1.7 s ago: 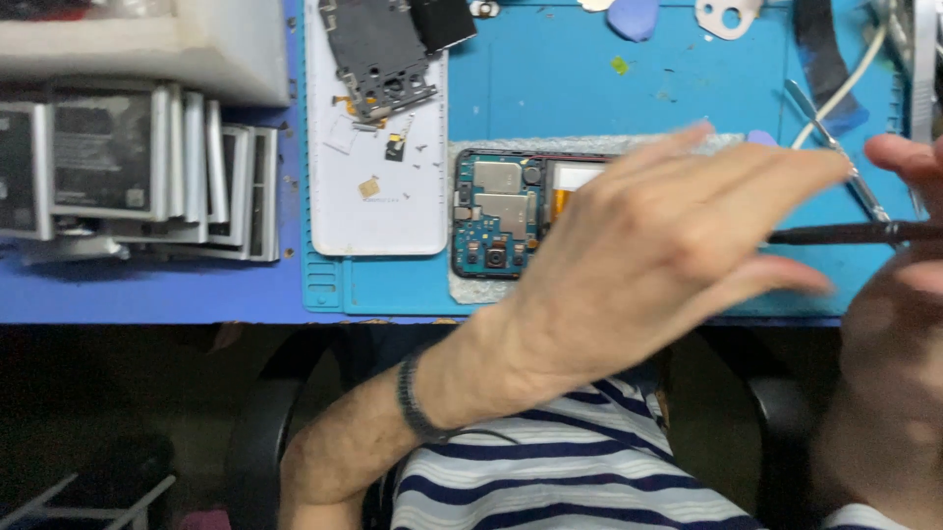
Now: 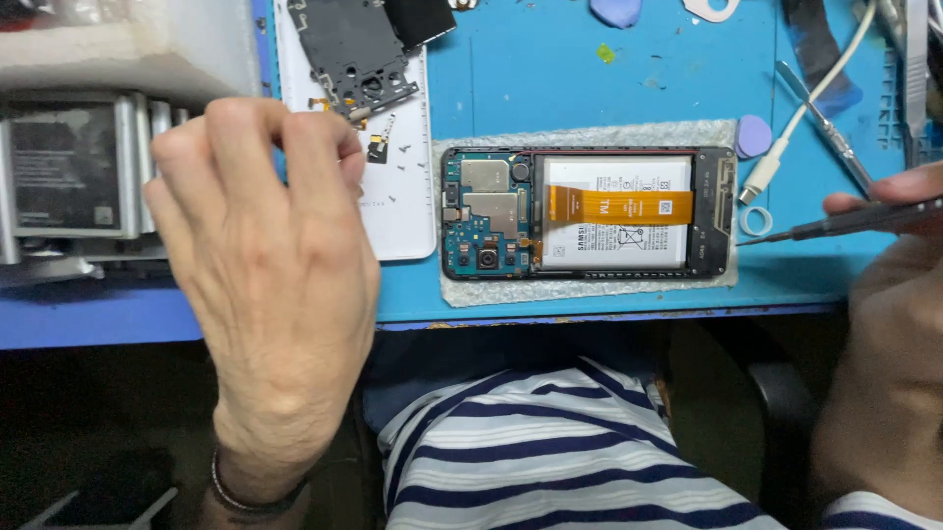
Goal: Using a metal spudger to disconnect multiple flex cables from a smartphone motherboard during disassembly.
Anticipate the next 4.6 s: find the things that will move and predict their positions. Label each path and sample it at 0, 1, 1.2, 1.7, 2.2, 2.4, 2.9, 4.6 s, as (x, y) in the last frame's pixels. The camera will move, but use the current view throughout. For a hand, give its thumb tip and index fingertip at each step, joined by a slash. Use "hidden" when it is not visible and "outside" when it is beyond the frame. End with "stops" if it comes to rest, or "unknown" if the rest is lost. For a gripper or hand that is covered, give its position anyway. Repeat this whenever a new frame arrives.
black precision screwdriver: (862, 221) (850, 233) (868, 232) (847, 212) (844, 224) (819, 232) (845, 216) (886, 202)
left hand: (330, 136)/(327, 153) (779, 262)/(828, 218) (816, 247)/(815, 228) (819, 258)/(820, 205) (757, 258)/(832, 200) (816, 264)/(765, 219) (749, 241)/(761, 209) (352, 123)/(341, 141)
right hand: outside/(899, 192) (902, 245)/(865, 187) (926, 236)/(938, 192) (859, 227)/(922, 172) (895, 228)/(861, 208) (902, 221)/(841, 171) (905, 239)/(859, 217) outside/(940, 163)

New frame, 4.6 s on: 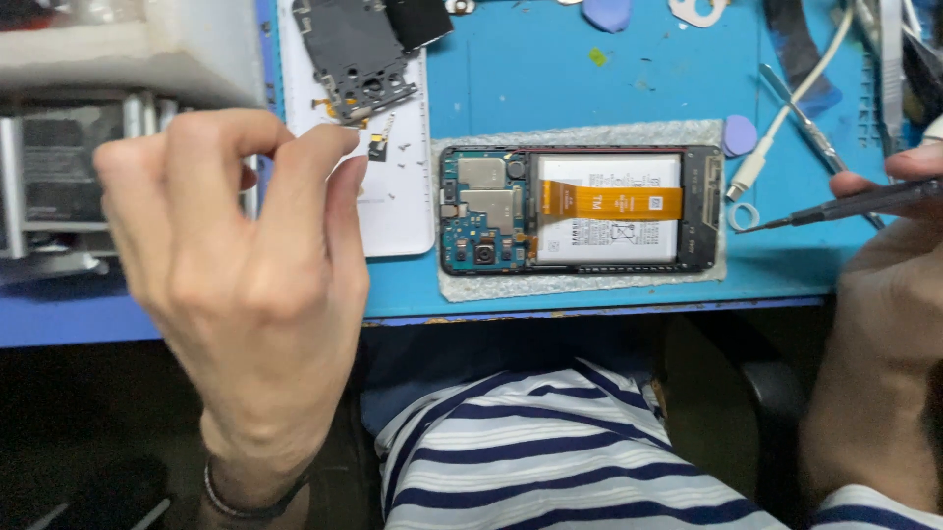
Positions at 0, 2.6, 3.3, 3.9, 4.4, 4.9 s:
black precision screwdriver: (862, 202) hidden hidden (796, 277) (835, 263) (843, 278)
left hand: (348, 123)/(338, 140) (734, 272)/(741, 292) (797, 308)/(839, 262) (805, 310)/(809, 263) (828, 319)/(826, 222) (718, 220)/(709, 272)

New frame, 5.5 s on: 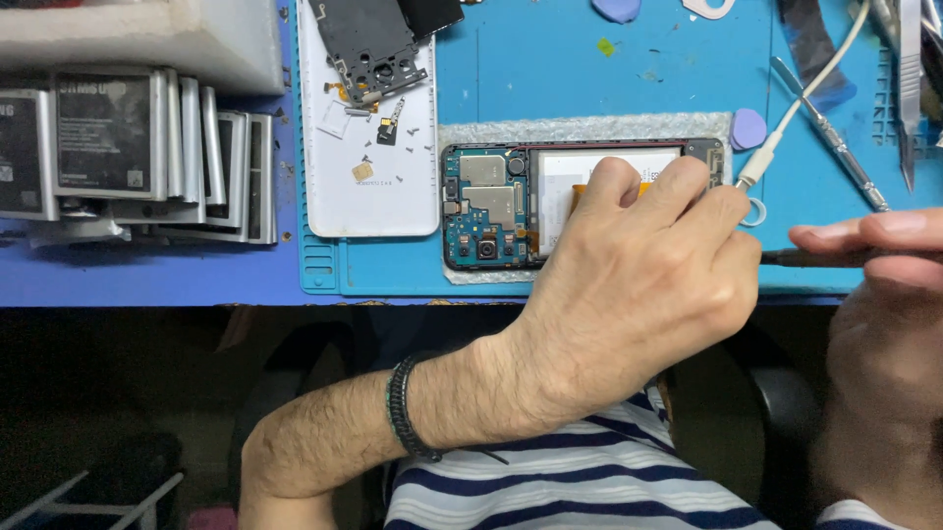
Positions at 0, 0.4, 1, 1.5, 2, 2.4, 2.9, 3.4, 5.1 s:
black precision screwdriver: (832, 258) (852, 209) (865, 249) (830, 253) (849, 290) (790, 301) (817, 280) (829, 272) hidden
left hand: (722, 229)/(709, 280) (614, 205)/(643, 216) (399, 137)/(415, 141) (650, 214)/(642, 230) (734, 270)/(759, 241) (745, 293)/(762, 268) (764, 306)/(770, 266) (742, 294)/(789, 257) (651, 217)/(644, 272)
right hand: (920, 273)/(888, 212) (878, 199)/(862, 176) outside/(925, 208) (885, 266)/(886, 197) (897, 346)/(926, 285) (862, 310)/(852, 243) (900, 280)/(862, 226) (881, 285)/(848, 241) unknown

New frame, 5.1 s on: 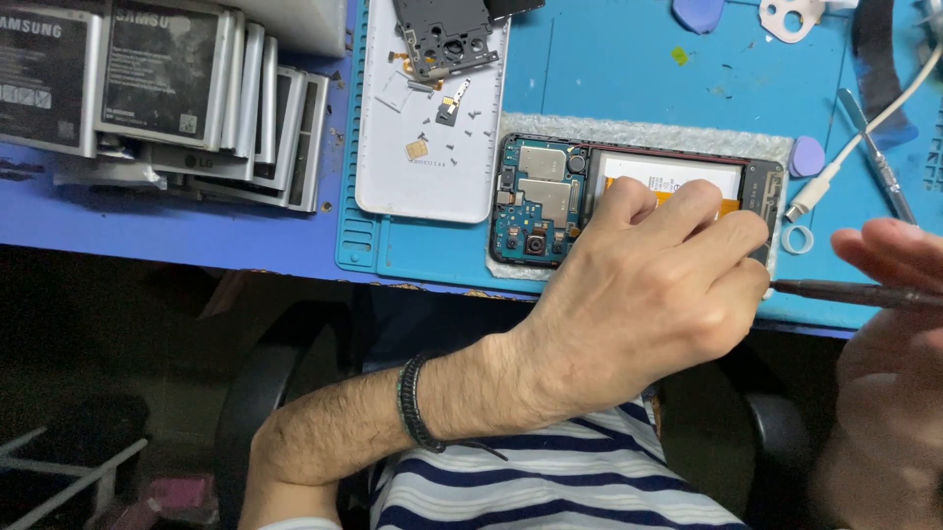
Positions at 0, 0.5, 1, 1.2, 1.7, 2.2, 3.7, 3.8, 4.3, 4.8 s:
black precision screwdriver: hidden hidden (924, 228) (934, 207) outside outside (934, 158) outside outside outside
left hand: (727, 236)/(711, 290) (566, 142)/(584, 169) (606, 134)/(600, 125) (753, 230)/(742, 188) (723, 313)/(768, 172) (887, 198)/(920, 109) (791, 161)/(793, 169) (791, 164)/(790, 169) (788, 151)/(786, 177) (796, 150)/(786, 179)

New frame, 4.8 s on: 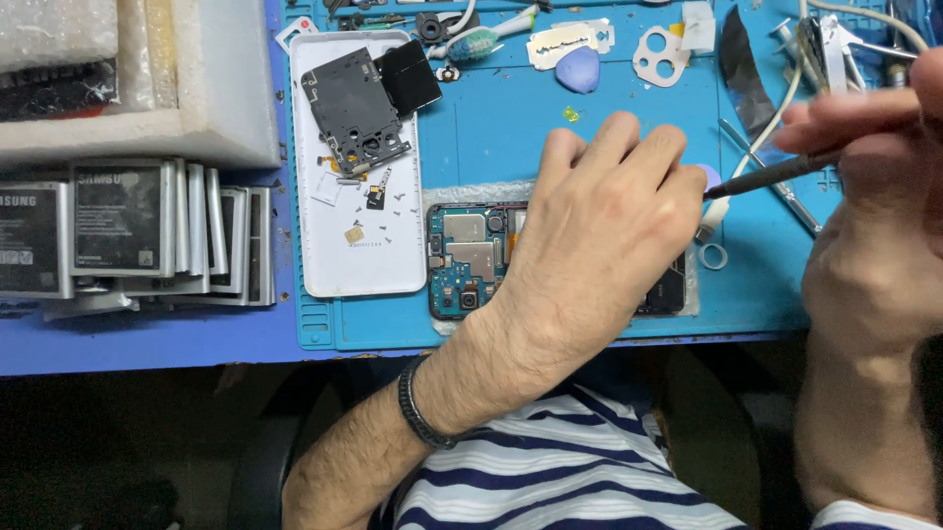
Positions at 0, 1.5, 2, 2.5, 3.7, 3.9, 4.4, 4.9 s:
black precision screwdriver: (796, 166) (801, 194) (817, 199) (785, 174) (751, 178) (750, 171) (745, 184) (729, 187)
left hand: (665, 181)/(662, 209) (382, 206)/(380, 221) (385, 198)/(392, 201) (374, 199)/(397, 197) (746, 205)/(731, 180) (751, 205)/(740, 144) (732, 210)/(752, 131) (741, 213)/(733, 138)
right hand: (877, 150)/(918, 79) (873, 171)/(829, 138) (933, 167)/(904, 130) (843, 146)/(910, 87) (791, 147)/(819, 126) (785, 167)/(842, 103) (757, 159)/(815, 130) (746, 169)/(817, 130)

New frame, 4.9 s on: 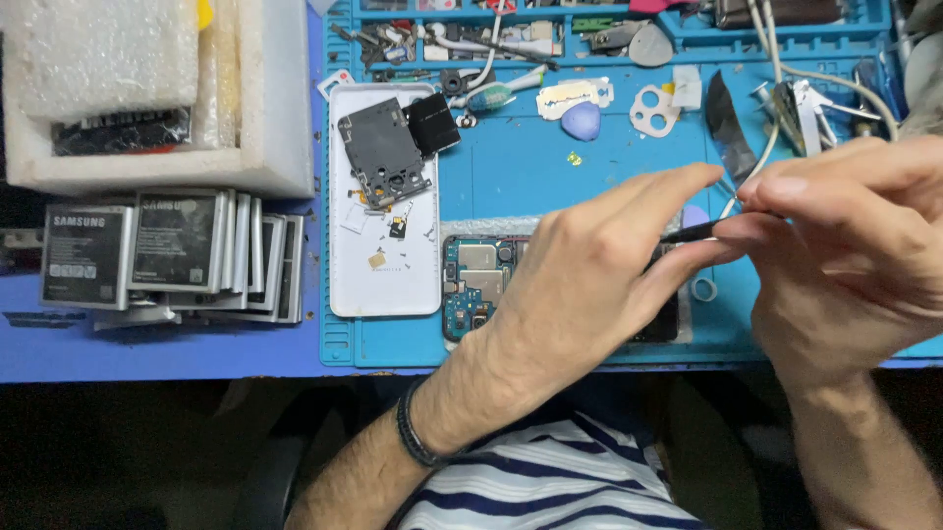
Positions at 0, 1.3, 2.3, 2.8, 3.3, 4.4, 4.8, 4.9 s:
black precision screwdriver: (710, 228) (831, 221) (823, 214) (820, 211) (804, 210) stops
opened smartphone: (508, 280) (508, 280) (508, 280) (508, 280) (508, 280) (635, 238) (640, 235) (643, 236)
metal spudger: (731, 193) (731, 193) (731, 193) (731, 193) (731, 193) (885, 265) (851, 243) (853, 240)
left hand: (719, 251)/(710, 187) (601, 202)/(653, 161) (478, 211)/(487, 247) (475, 259)/(463, 240) (663, 354)/(642, 247) (715, 255)/(642, 243) (718, 256)/(646, 238) (719, 259)/(648, 237)
right hand: (722, 214)/(779, 183) (937, 212)/outside unknown

